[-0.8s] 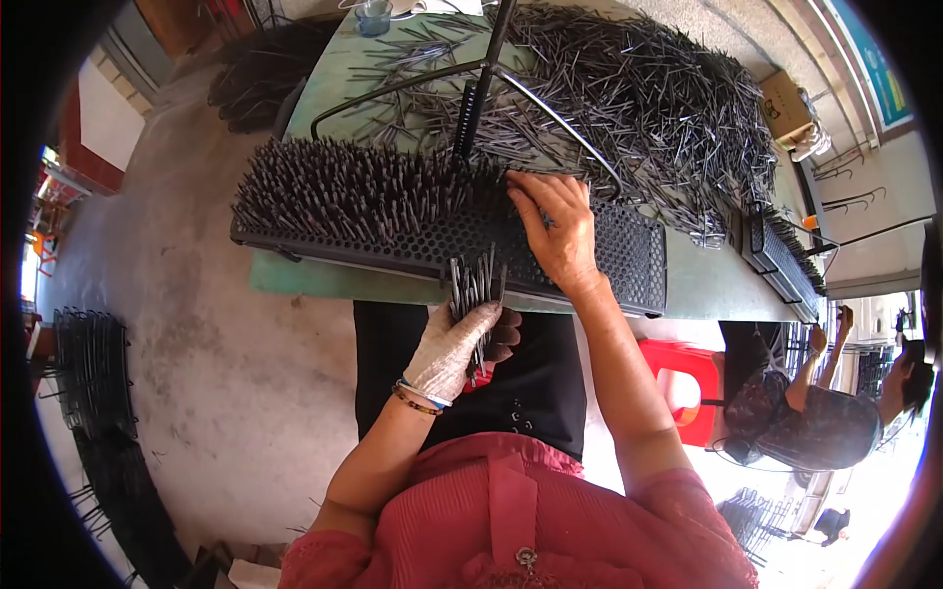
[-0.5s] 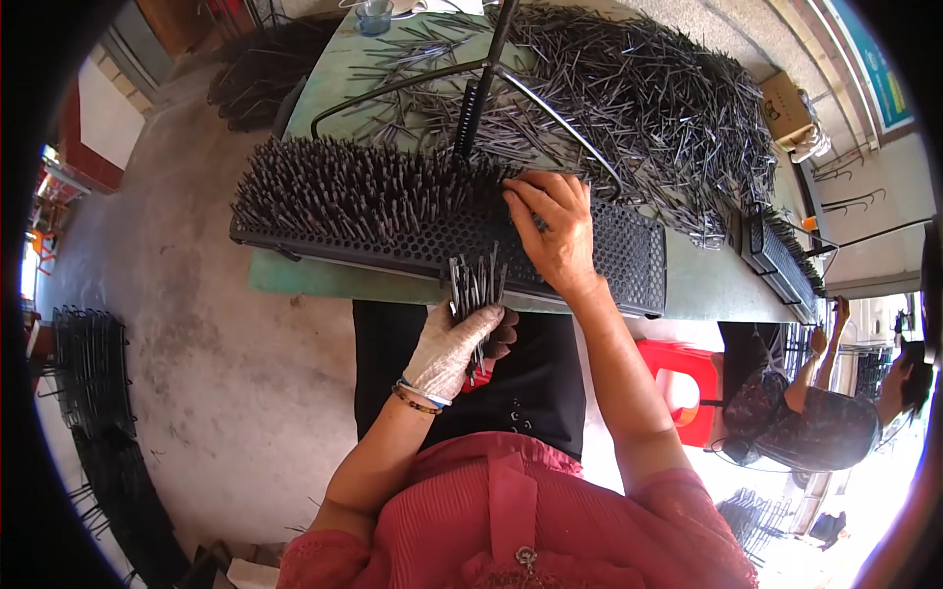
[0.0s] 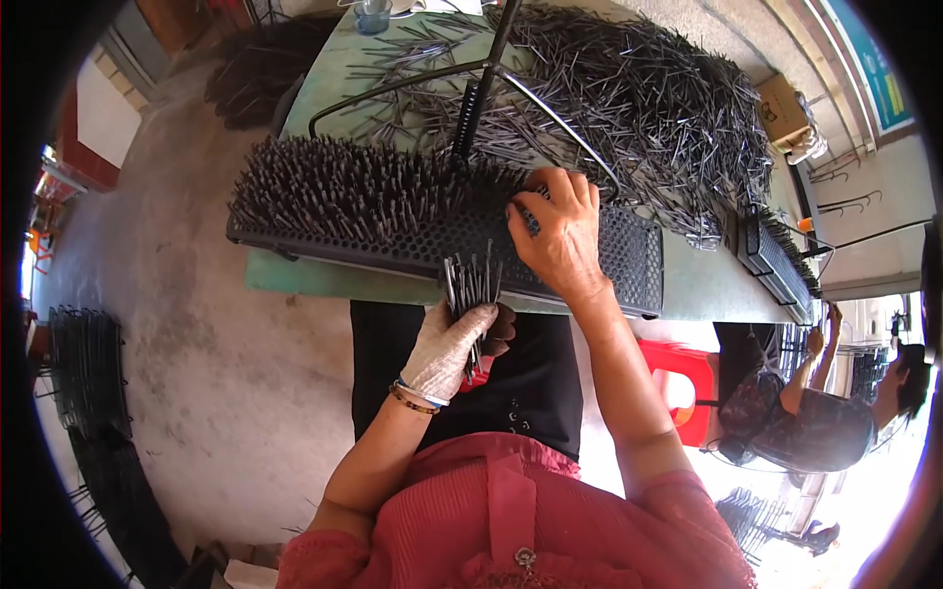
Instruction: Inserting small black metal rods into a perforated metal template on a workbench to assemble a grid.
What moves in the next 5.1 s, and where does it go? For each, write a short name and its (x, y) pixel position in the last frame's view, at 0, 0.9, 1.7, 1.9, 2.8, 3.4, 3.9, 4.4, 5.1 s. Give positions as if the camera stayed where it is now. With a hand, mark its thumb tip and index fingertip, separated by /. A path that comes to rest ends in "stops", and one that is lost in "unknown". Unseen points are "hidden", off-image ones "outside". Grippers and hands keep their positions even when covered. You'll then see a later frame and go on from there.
bundle of black metal rods: (471, 300) (473, 305) (445, 298) (460, 302) (456, 305) (456, 305) (451, 300) (473, 296) (485, 277)
single black metal rod: hidden hidden (502, 256) (507, 182) hidden hidden hidden hidden hidden
single black metal rod: hidden hidden hidden hidden (474, 268) (474, 270) (470, 254) (502, 182) hidden
left hand: (492, 309)/(496, 306) (490, 308)/(497, 305) (471, 293)/(478, 286) (481, 305)/(488, 296) (475, 309)/(477, 303) (477, 308)/(477, 303) (475, 302)/(480, 294) (492, 299)/(498, 300) (503, 284)/(511, 301)
right hand: (518, 211)/(523, 201) (530, 208)/(532, 194) (507, 215)/(510, 208) (512, 174)/(518, 161) (496, 176)/(509, 162) (480, 191)/(486, 166) (478, 230)/(489, 215) (510, 175)/(515, 157) (527, 229)/(522, 220)

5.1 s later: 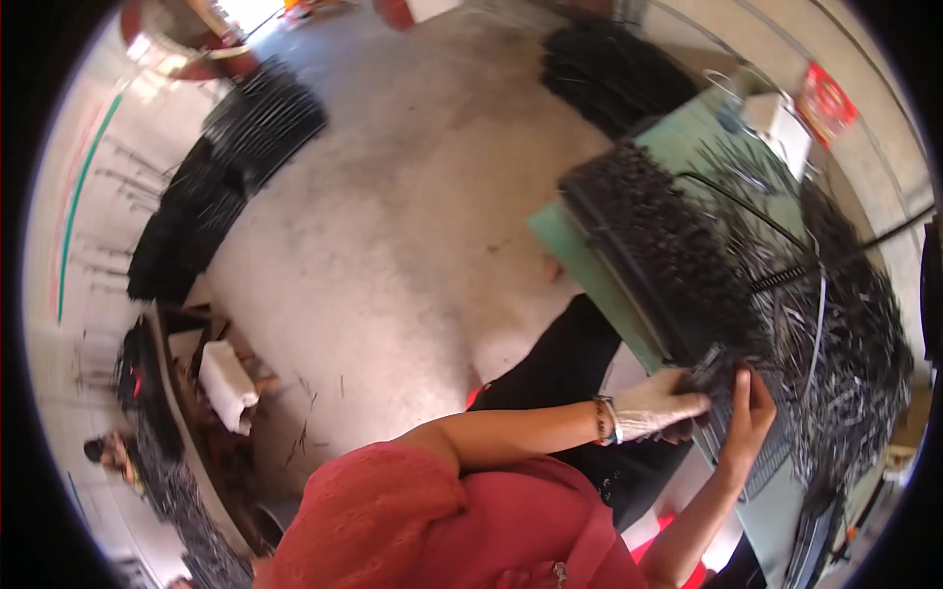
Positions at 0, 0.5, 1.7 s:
bundle of black metal rods: (704, 383) (679, 377) (677, 386)
left hand: (715, 398)/(700, 412) (697, 398)/(692, 398) (690, 395)/(690, 400)
right hand: (742, 373)/(739, 363) (716, 366)/(707, 369) (764, 334)/(773, 324)

